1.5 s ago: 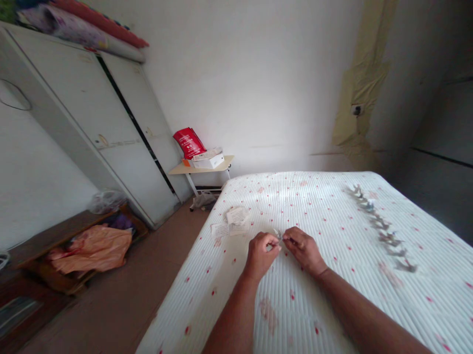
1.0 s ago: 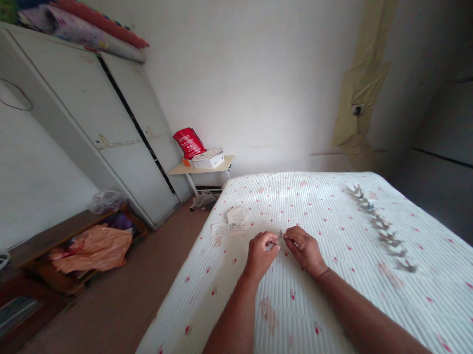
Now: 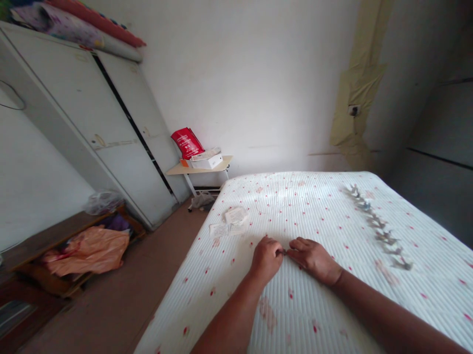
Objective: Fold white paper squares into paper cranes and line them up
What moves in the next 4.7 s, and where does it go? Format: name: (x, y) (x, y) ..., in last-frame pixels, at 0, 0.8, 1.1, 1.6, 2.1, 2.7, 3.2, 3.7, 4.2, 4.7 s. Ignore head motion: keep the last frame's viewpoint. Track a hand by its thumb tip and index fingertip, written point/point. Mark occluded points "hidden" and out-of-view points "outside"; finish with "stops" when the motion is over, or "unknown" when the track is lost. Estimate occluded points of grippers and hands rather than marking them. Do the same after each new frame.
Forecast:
right hand: (290, 257)/(289, 258) (298, 258)/(290, 255) (295, 259)/(289, 258) (299, 258)/(288, 254) (297, 260)/(291, 257) (291, 249)/(281, 246) (290, 250)/(287, 253) stops

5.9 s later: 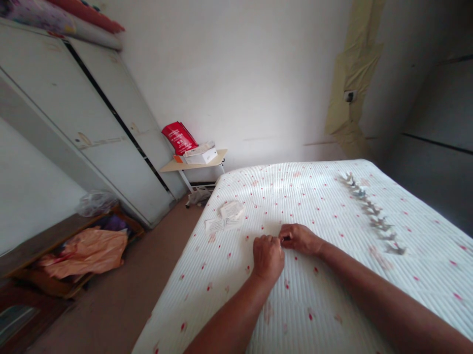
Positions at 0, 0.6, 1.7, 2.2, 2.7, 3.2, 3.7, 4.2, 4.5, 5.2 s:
right hand: (283, 244)/(281, 248) (282, 242)/(280, 246) (295, 241)/(293, 243) (289, 247)/(282, 248) (288, 245)/(286, 248) (288, 244)/(283, 247) (291, 247)/(282, 245) (296, 244)/(279, 242) stops

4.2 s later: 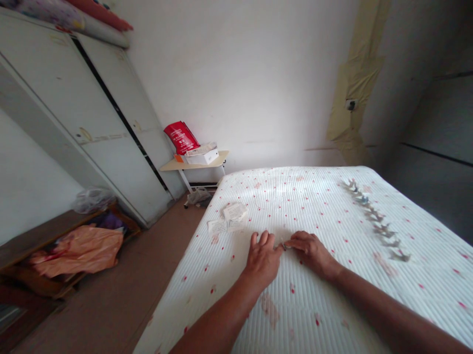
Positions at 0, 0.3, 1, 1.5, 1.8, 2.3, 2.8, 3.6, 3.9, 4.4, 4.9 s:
right hand: (300, 249)/(283, 246) (297, 247)/(283, 246) (299, 248)/(282, 247) (289, 241)/(279, 241) (287, 242)/(284, 248) (287, 242)/(283, 248) (287, 244)/(286, 250) (290, 246)/(289, 254) (291, 248)/(287, 253) (292, 251)/(289, 252) (294, 252)/(288, 251)

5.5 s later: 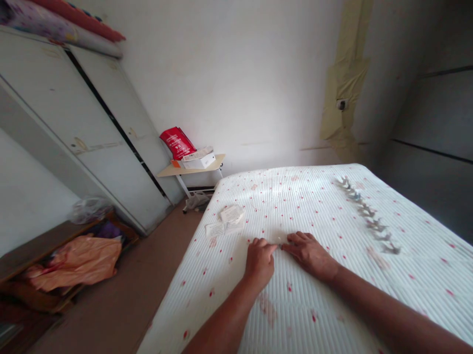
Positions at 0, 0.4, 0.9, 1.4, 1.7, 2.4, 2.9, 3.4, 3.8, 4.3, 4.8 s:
left hand: (269, 254)/(280, 249) (274, 253)/(280, 252) (268, 254)/(279, 248) (268, 253)/(279, 246) (271, 253)/(279, 251) (275, 250)/(278, 252) (273, 250)/(276, 247) (263, 245)/(269, 241) (277, 244)/(281, 240) (276, 243)/(279, 243) (275, 243)/(279, 244)
right hand: (288, 252)/(280, 248) (288, 251)/(279, 247) (295, 248)/(282, 244) (296, 245)/(284, 242) (289, 251)/(279, 247) (288, 250)/(278, 247) (293, 247)/(281, 243) (298, 240)/(295, 240) (283, 250)/(286, 249) (283, 246)/(285, 251) (285, 245)/(286, 252)

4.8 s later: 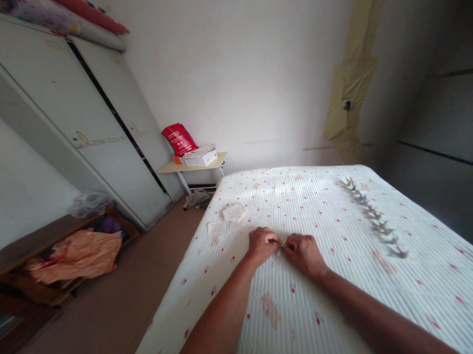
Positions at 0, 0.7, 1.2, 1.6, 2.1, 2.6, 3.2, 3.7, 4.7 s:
left hand: (277, 243)/(281, 244) (278, 248)/(280, 247) (277, 244)/(280, 247) (277, 247)/(280, 246) (278, 245)/(279, 247) (279, 247)/(279, 247) (278, 246)/(279, 248) (278, 246)/(280, 248) (267, 245)/(272, 236)
right hand: (288, 246)/(289, 252) (287, 245)/(288, 252) (287, 245)/(288, 252) (287, 245)/(288, 251) (287, 245)/(288, 252) (288, 245)/(289, 252) (287, 245)/(288, 252) (287, 246)/(287, 252) (302, 251)/(295, 248)

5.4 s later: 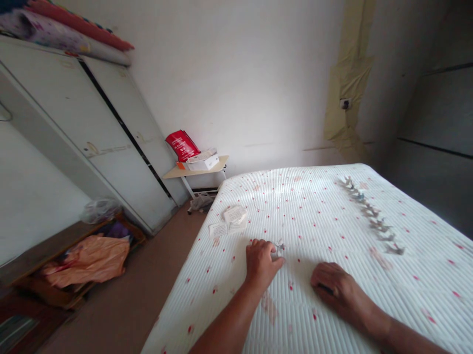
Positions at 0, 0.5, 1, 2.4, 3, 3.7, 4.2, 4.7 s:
small partly folded white paper crane: (278, 252) (278, 249) (280, 248) (284, 243) stops
left hand: (280, 260)/(275, 255) (277, 256)/(275, 252) (278, 255)/(278, 252) (281, 247)/(282, 249) stops
right hand: (314, 283)/(317, 295) (314, 282)/(318, 295) (314, 277)/(313, 286) (289, 241)/(285, 242) (288, 240)/(283, 242) (284, 239)/(284, 246) stops

